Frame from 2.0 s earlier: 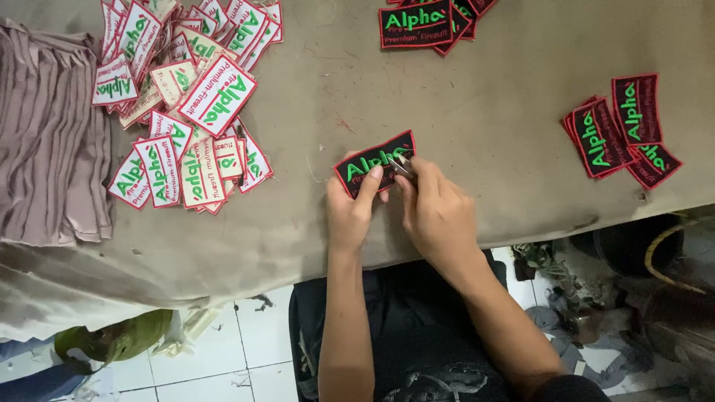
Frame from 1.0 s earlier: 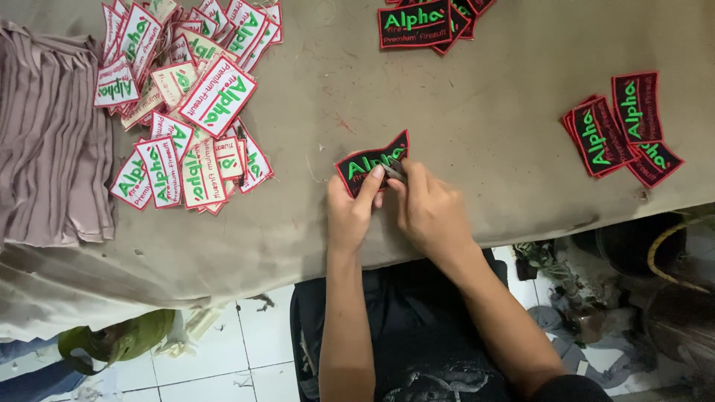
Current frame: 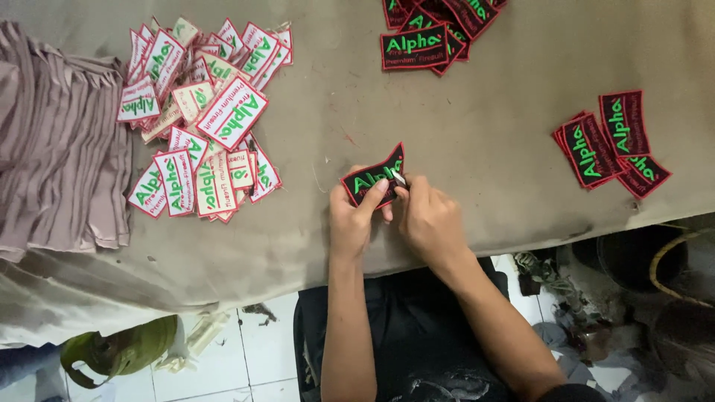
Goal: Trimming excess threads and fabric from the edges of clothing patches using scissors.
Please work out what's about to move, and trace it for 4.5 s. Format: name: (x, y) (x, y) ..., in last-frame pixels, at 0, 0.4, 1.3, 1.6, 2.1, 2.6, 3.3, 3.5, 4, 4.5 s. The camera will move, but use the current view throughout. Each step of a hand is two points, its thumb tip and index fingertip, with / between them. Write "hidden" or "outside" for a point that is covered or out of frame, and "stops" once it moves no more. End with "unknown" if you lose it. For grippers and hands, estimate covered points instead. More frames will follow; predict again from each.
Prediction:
left hand: (387, 180)/(385, 180) (386, 176)/(382, 192) (387, 177)/(385, 197) (385, 170)/(383, 194) (376, 169)/(379, 197) (377, 171)/(382, 198) (381, 175)/(381, 199) (379, 174)/(380, 195) (380, 176)/(379, 197) (378, 176)/(375, 188)
right hand: (399, 186)/(405, 184) (399, 182)/(409, 172) (403, 177)/(406, 169) (395, 185)/(403, 175) (401, 181)/(406, 180) (392, 184)/(404, 175) stops

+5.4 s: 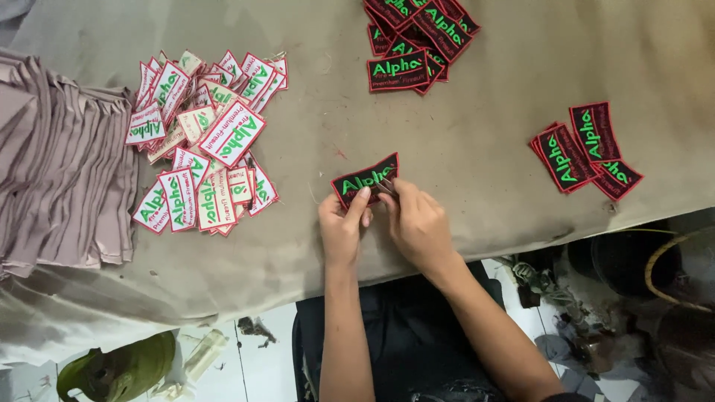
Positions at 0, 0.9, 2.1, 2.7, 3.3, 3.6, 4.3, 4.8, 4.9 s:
black Alpha patch with red border: (365, 182) (365, 185) (367, 178) (361, 172) (366, 169) (362, 168) (373, 169) (396, 170) (397, 169)
left hand: (369, 188)/(369, 201) (372, 189)/(372, 200) (368, 186)/(368, 193) (366, 182)/(361, 185) (369, 180)/(364, 183) (368, 183)/(361, 183) (363, 186)/(376, 184) (366, 186)/(371, 177) (370, 186)/(374, 177)

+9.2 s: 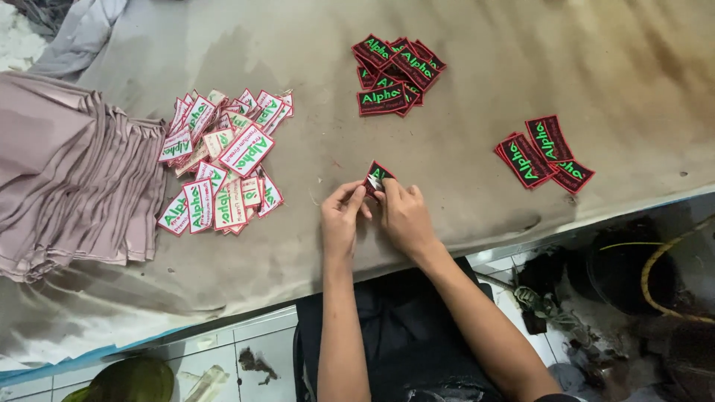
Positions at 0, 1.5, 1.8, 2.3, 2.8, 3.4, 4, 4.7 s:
black Alpha patch with red border: (380, 182) (366, 167) (365, 172) (354, 181) (363, 191) (375, 183) (355, 180) (344, 169)
small metal thread snips: (377, 184) (391, 181) (379, 186) (390, 181) (404, 181) (419, 192) (416, 197) (380, 185)
left hand: (362, 188)/(366, 182) (345, 184)/(348, 180) (343, 187)/(346, 177) (350, 193)/(349, 186) (360, 203)/(358, 196) (386, 202)/(372, 187) (373, 185)/(369, 193) (356, 191)/(355, 190)
right hand: (375, 193)/(380, 187) (386, 187)/(392, 183) (373, 195)/(382, 182) (385, 188)/(390, 182) (398, 183)/(402, 178) (403, 179)/(399, 189) (406, 184)/(406, 193) (380, 188)/(380, 172)

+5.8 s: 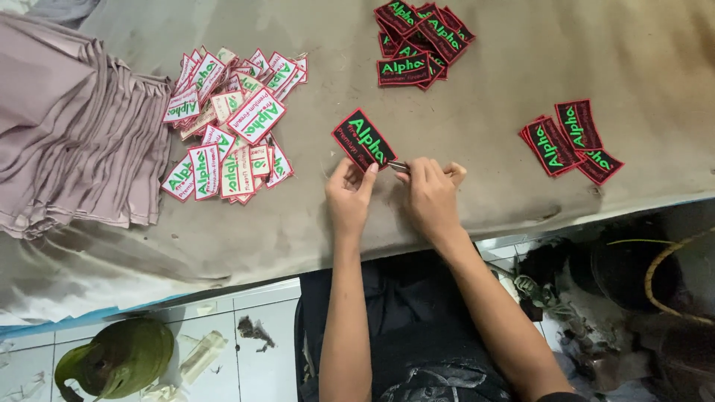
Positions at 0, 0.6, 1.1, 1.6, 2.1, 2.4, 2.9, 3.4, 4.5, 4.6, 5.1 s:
black Alpha patch with red border: (364, 141) (364, 142) (369, 144) (368, 141) (366, 142) (366, 141) (372, 144) (363, 152) (361, 166) (360, 163) (358, 153)
left hand: (377, 165)/(372, 160) (379, 167)/(374, 160) (386, 167)/(380, 162) (381, 168)/(378, 161) (378, 168)/(373, 160) (379, 167)/(373, 157) (385, 169)/(378, 158) (384, 172)/(373, 165) (379, 169)/(376, 167) (385, 165)/(381, 178) (380, 165)/(375, 184)

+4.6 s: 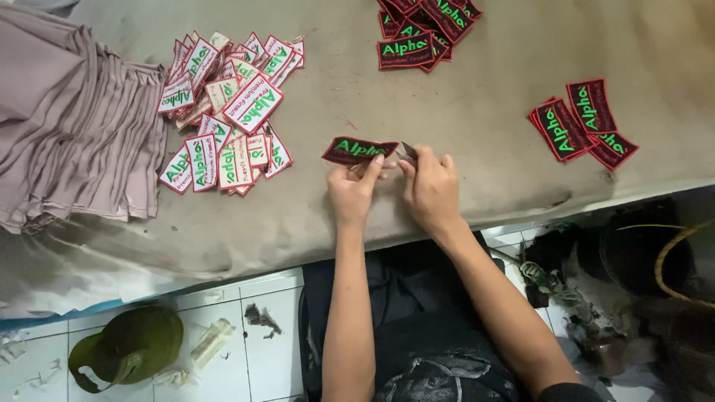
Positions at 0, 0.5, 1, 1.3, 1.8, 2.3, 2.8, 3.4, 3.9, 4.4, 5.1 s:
black Alpha patch with red border: (360, 151) (357, 141) (360, 143) (360, 142) (359, 142) (363, 144) (362, 143) (379, 150) (379, 138) (382, 133) (383, 133)
small metal thread snips: (410, 154) (399, 156) (400, 155) (400, 153) (397, 157) (396, 155) (396, 157) (433, 165) (395, 154) (390, 159) (390, 158)
left hand: (385, 153)/(382, 166) (380, 153)/(376, 173) (389, 147)/(381, 173) (387, 146)/(379, 175) (385, 149)/(380, 165) (389, 150)/(382, 170) (389, 149)/(381, 173) (388, 156)/(385, 177) (363, 152)/(360, 151) (368, 151)/(363, 154) (374, 154)/(374, 151)
right hand: (400, 159)/(406, 159) (392, 162)/(403, 151) (394, 161)/(403, 151) (393, 159)/(403, 151) (390, 163)/(399, 154) (392, 162)/(400, 156) (393, 161)/(401, 162) (412, 152)/(411, 152) (388, 166)/(400, 151) (381, 170)/(395, 162) (389, 168)/(395, 165)

